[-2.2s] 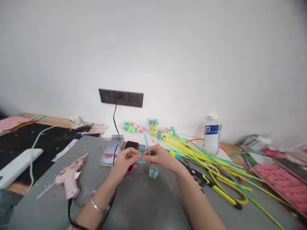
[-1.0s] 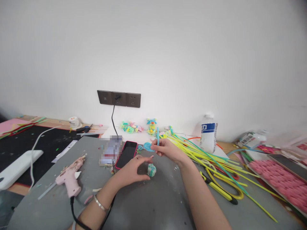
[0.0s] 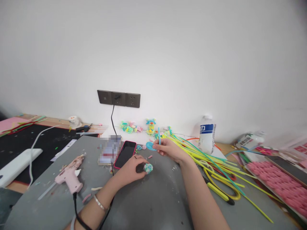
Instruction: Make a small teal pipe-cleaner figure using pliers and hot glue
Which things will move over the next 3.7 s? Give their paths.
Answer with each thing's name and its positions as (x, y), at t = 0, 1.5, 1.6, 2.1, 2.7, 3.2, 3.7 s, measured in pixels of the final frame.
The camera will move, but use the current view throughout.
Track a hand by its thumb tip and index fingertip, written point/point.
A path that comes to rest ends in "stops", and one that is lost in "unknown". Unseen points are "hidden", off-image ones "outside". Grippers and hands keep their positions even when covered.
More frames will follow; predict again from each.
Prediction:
coiled blue pipe cleaner with a tail: (151, 146) (146, 154) stops
small multicolored pipe-cleaner ball: (148, 168) (141, 155) stops
left hand: (146, 173)/(150, 166) (145, 161)/(144, 153) stops
right hand: (151, 147)/(155, 149) (146, 155)/(150, 155) (146, 156)/(149, 156) (144, 157)/(148, 157) (144, 156)/(149, 158) (143, 153)/(148, 153) (140, 150)/(151, 153)

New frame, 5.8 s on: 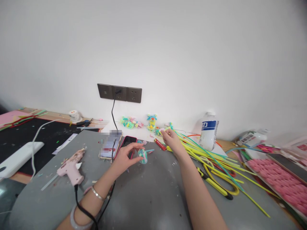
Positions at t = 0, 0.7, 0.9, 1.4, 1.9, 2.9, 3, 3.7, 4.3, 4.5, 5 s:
left hand: (142, 157)/(143, 147) (145, 160)/(149, 160) (145, 161)/(149, 162) (145, 161)/(149, 163) (140, 151)/(142, 148) (133, 144)/(128, 150) (133, 144)/(129, 149) (134, 146)/(133, 148) (134, 144)/(135, 149) stops
right hand: (159, 130)/(165, 135) (155, 132)/(163, 138) (155, 132)/(161, 138) (151, 135)/(159, 140) (145, 143)/(150, 145) (173, 132)/(173, 132) (179, 133)/(178, 133) (176, 144)/(177, 145) (174, 139)/(170, 139) (180, 144)/(178, 138) (207, 145)/(202, 148)

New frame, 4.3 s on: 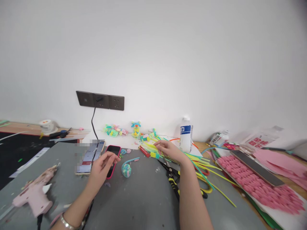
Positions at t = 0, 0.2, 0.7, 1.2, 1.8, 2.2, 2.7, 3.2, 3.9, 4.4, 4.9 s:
long teal pipe cleaner: (197, 166) (197, 166) (197, 166) (197, 166) (195, 157) (194, 152) (192, 147) (185, 141) (182, 121) (161, 153) (144, 161)
long yellow pipe cleaner: hidden hidden hidden hidden hidden (183, 165) (187, 174) (172, 172) (175, 140) (162, 163) (146, 165)
left hand: (115, 156)/(117, 160) (116, 156)/(118, 161) (116, 156)/(118, 161) (116, 155)/(115, 165) (114, 154)/(108, 165) (116, 155)/(109, 167) (115, 155)/(108, 166) (115, 156)/(115, 158) (115, 156)/(116, 157) (120, 160)/(122, 152) (128, 161)/(131, 159)
right hand: (157, 146)/(154, 146) (163, 150)/(161, 144) (184, 149)/(181, 152) (192, 162)/(186, 161) (167, 146)/(164, 146) (177, 149)/(174, 146) (188, 145)/(185, 145) (177, 142)/(172, 141) (183, 126)/(177, 122) (164, 152)/(159, 153) (154, 164)/(148, 162)

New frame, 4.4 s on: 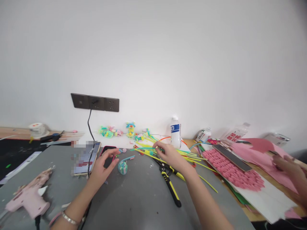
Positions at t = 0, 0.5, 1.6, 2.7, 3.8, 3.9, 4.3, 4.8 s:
long teal pipe cleaner: (154, 150) (140, 158) (86, 105) (144, 178) (145, 177) (143, 171) stops
long teal pipe cleaner: hidden hidden hidden (155, 140) (155, 140) (155, 140) (155, 140) (160, 137)
long yellow pipe cleaner: (156, 158) (141, 162) (179, 154) hidden hidden hidden hidden hidden
left hand: (117, 158)/(119, 151) (125, 159)/(128, 157) (93, 143)/(96, 144) (107, 153)/(104, 163) stops
right hand: (157, 149)/(153, 150) (149, 160)/(143, 159) (182, 156)/(180, 156) (159, 144)/(159, 141) (162, 143)/(163, 142) (160, 144)/(161, 142) (156, 142)/(157, 139) unknown

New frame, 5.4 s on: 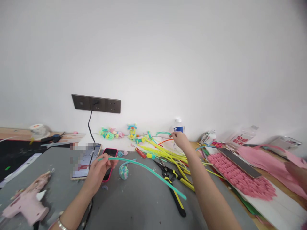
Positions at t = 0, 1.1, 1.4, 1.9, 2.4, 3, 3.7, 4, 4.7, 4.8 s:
long teal pipe cleaner: (146, 168) (144, 188) (148, 195) (141, 197) (141, 198) (139, 189) (98, 206) (92, 205) (116, 205) (116, 206)
long teal pipe cleaner: (170, 134) (146, 189) (152, 197) (145, 193) (144, 193) (139, 197) (148, 213) (144, 207) (135, 195) (135, 195)
long teal pipe cleaner: hidden (142, 184) (149, 188) (142, 187) (141, 189) (141, 191) hidden hidden (126, 196) (126, 196)
left hand: (110, 156)/(108, 166) (121, 171)/(124, 165) (121, 170)/(122, 160) (118, 168)/(121, 159) (114, 162)/(119, 161) (109, 161)/(109, 168) (91, 151)/(90, 156) (104, 151)/(107, 157) (115, 162)/(116, 161) (114, 162)/(116, 162)
right hand: (174, 134)/(170, 137) (147, 189)/(149, 200) (153, 192)/(154, 205) (147, 194)/(150, 209) (147, 194)/(150, 208) (147, 192)/(152, 205) outside unknown

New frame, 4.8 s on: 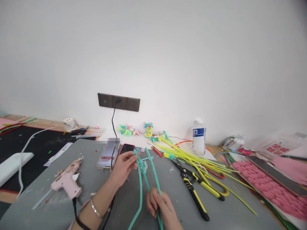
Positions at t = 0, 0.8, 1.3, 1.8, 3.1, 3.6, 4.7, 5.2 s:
long teal pipe cleaner: (141, 195) (145, 200) (141, 198) (147, 185) (164, 180) (157, 184) (149, 175) (147, 176)
long teal pipe cleaner: (159, 188) (158, 193) (151, 196) (150, 186) (167, 185) (159, 186) (152, 184) (151, 187)
long teal pipe cleaner: (149, 188) (147, 195) (143, 192) (148, 185) (166, 183) (158, 186) (150, 181) (149, 183)
left hand: (139, 155)/(138, 156) (142, 158)/(137, 161) (141, 158)/(137, 159) (134, 152)/(131, 146) (150, 181)/(155, 181) (154, 182)/(151, 181) (154, 172)/(146, 187) (157, 179)/(157, 191)
right hand: (154, 190)/(154, 208) (154, 194)/(157, 215) (143, 199)/(144, 217) (150, 188)/(146, 202) (183, 153)/(177, 164) (159, 154)/(156, 167) (155, 149)/(155, 164) (155, 150)/(152, 163)

